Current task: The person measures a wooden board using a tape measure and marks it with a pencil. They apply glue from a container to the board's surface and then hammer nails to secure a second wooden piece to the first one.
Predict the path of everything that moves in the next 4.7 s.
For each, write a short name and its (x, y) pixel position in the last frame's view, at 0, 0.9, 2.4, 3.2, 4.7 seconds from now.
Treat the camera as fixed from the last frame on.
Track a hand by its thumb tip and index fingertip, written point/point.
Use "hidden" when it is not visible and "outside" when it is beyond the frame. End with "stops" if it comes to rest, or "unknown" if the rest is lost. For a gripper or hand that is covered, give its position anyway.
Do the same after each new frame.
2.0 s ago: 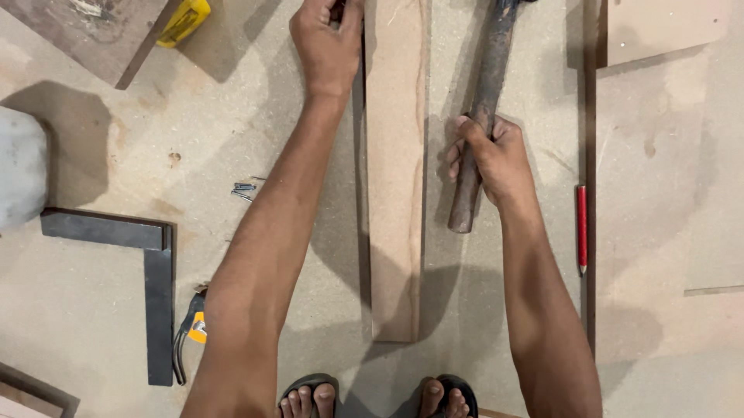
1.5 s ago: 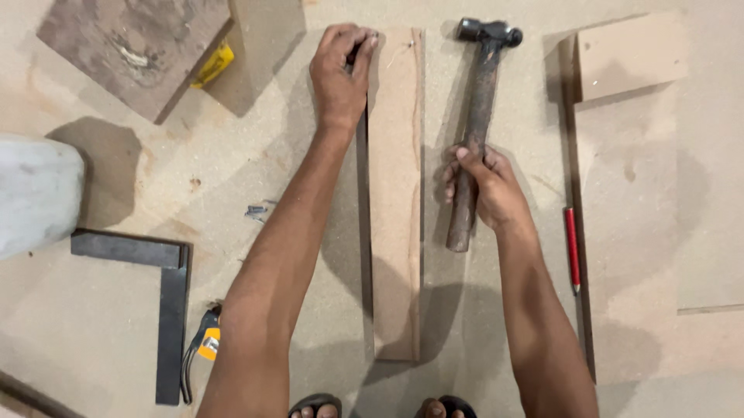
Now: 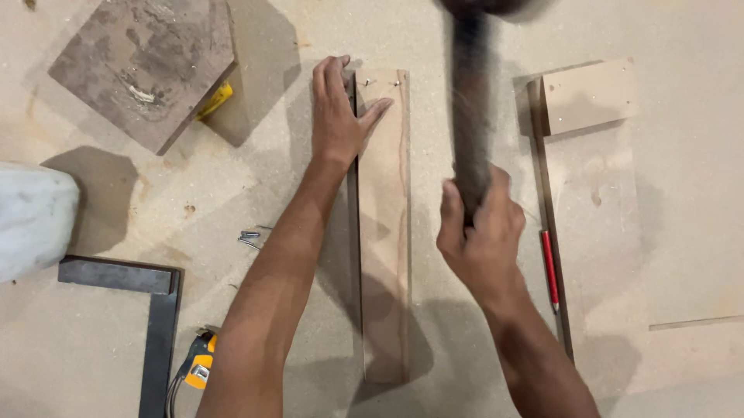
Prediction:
ball-peen hammer: (471, 116) (461, 223) (454, 239) (476, 359) (447, 390)
right hand: (446, 186)/(463, 174) (449, 242)/(449, 255) (446, 239)/(440, 248) (465, 385)/(472, 392) outside/(466, 400)

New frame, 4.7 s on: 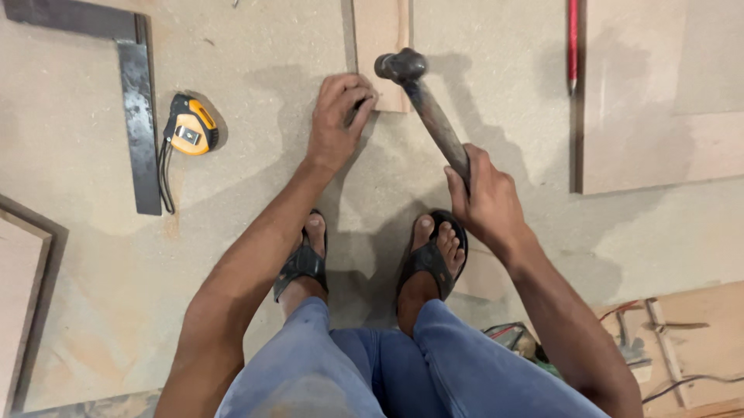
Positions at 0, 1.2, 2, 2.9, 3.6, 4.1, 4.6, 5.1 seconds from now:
ball-peen hammer: (448, 142) (454, 95) (462, 22) (461, 27) (461, 62) (458, 64) (476, 98) (487, 112)
small steel nail: (370, 96) hidden (379, 120) stops
small steel nail: hidden hidden hidden hidden (394, 53) (390, 58) (395, 61) (402, 122)
left hand: (371, 104)/(369, 95) (374, 120)/(372, 93) (212, 34)/(216, 1) outside (392, 59)/(390, 49) (389, 62)/(394, 57) (394, 69)/(393, 59) (374, 64)/(381, 33)
right hand: (451, 175)/(467, 149) (446, 136)/(453, 130) (456, 25)/(445, 49) (453, 28)/(446, 51) (452, 60)/(445, 82) (449, 60)/(443, 81) (468, 137)/(481, 119) (478, 153)/(500, 133)

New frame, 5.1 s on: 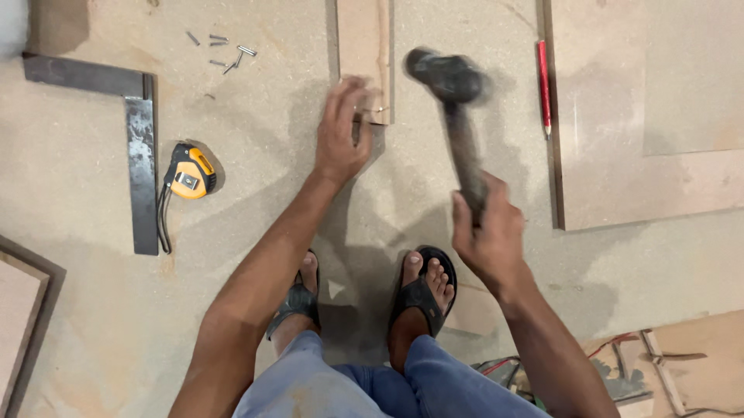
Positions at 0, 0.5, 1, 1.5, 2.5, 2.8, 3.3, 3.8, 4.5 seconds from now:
ball-peen hammer: (465, 157) (469, 161) (453, 140) (445, 76) (448, 65) (447, 71) stops
small steel nail: hidden hidden hidden hidden (313, 56) (340, 35) (351, 18) (352, 24) (352, 25)
left hand: (360, 109)/(366, 83) (346, 117)/(351, 75) (361, 125)/(361, 81) (315, 119)/(314, 91) (313, 70)/(315, 47) (337, 42)/(336, 32) (350, 21)/(347, 12) (352, 29)/(348, 21) (350, 29)/(346, 21)
right hand: (458, 195)/(478, 176) (462, 196)/(475, 186) (450, 166)/(460, 162) (433, 78)/(431, 94) (434, 69)/(434, 84) (433, 71)/(433, 88) (433, 71)/(434, 87) (433, 69)/(432, 85) (432, 84)/(430, 89)

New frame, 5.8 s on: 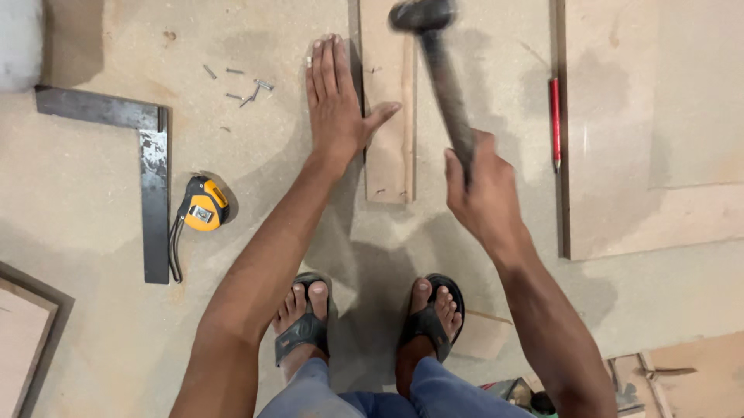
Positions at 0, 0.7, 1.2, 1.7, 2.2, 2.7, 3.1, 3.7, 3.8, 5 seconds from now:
ball-peen hammer: (453, 116) (469, 104) (459, 104) (457, 105) (460, 105) (461, 102) (461, 102) (463, 98) (461, 99) (434, 72)
small steel nail: hidden hidden hidden (236, 62) (316, 55) (357, 74) (356, 42) outside outside (370, 9)
left hand: (402, 109)/(335, 41) (400, 118)/(373, 73) (223, 80)/(221, 57) (248, 64)/(247, 61) (312, 60)/(318, 52) (332, 48)/(338, 32) (351, 90)/(354, 75) (354, 1)/outside (364, 1)/outside (371, 20)/(366, 5)
right hand: (453, 153)/(470, 141) (454, 121)/(455, 126) (449, 113)/(446, 124) (447, 114)/(444, 126) (448, 111)/(446, 124) (448, 111)/(447, 123) (449, 110)/(446, 122) (449, 110)/(448, 121) (450, 109)/(447, 121) (434, 105)/(450, 85)

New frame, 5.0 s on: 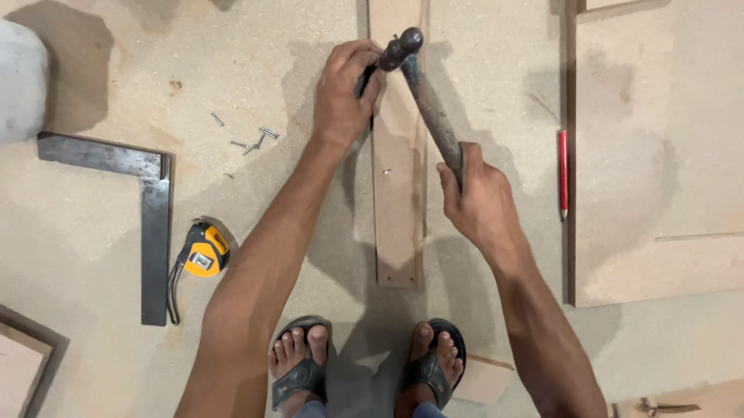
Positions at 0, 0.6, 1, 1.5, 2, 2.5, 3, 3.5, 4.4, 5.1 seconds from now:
ball-peen hammer: (442, 134) (455, 126) (443, 120) (472, 134) (470, 134) (472, 135) (473, 138) (488, 143) (544, 142) (478, 143)
left hand: (379, 75)/(375, 61) (401, 88)/(364, 26) (399, 85)/(357, 20) (262, 124)/(266, 113) (256, 136)/(256, 121) (407, 60)/(407, 49) (412, 69)/(410, 58) (411, 72)/(410, 58) (417, 124)/(349, 51) (249, 75)/(247, 56)
right hand: (441, 166)/(458, 147) (451, 166)/(473, 152) (437, 155)/(456, 147) (454, 144)/(459, 151) (456, 143)/(461, 151) (457, 143)/(461, 152) (459, 142)/(462, 151) (481, 163)/(494, 150) (484, 173)/(495, 168) (462, 152)/(463, 163)

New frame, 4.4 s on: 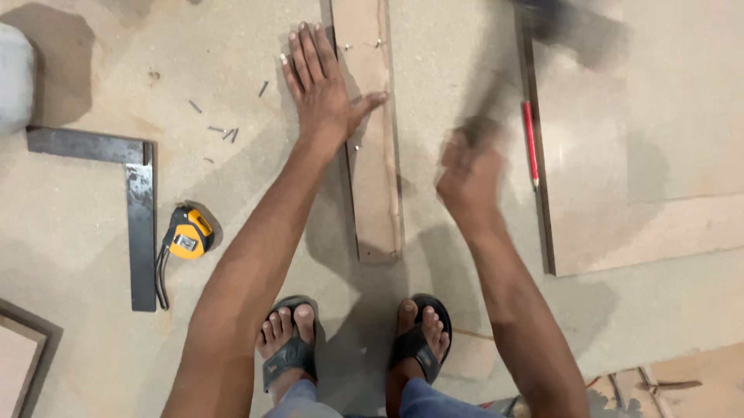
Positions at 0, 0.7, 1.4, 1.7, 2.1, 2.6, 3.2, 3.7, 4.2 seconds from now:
ball-peen hammer: (494, 99) (443, 114) (440, 116) (440, 116) (442, 117) (444, 117) (445, 125) (431, 149) (422, 146)
small steel nail: (263, 88) (263, 88) (263, 88) (263, 88) (299, 76) (367, 87) (370, 91) stops
left hand: (386, 101)/(315, 34) (221, 60)/(217, 40) (215, 115)/(216, 108) (251, 114)/(245, 102) (298, 78)/(293, 73) (364, 91)/(363, 85) (369, 97)/(365, 91) (374, 102)/(365, 87) (393, 129)/(343, 55)
right hand: (442, 133)/(453, 129) (429, 123)/(431, 134) (427, 123)/(430, 132) (428, 122)/(429, 131) (429, 124)/(431, 134) (429, 121)/(432, 132) (431, 135)/(434, 132) (434, 180)/(449, 167) (425, 181)/(439, 173)

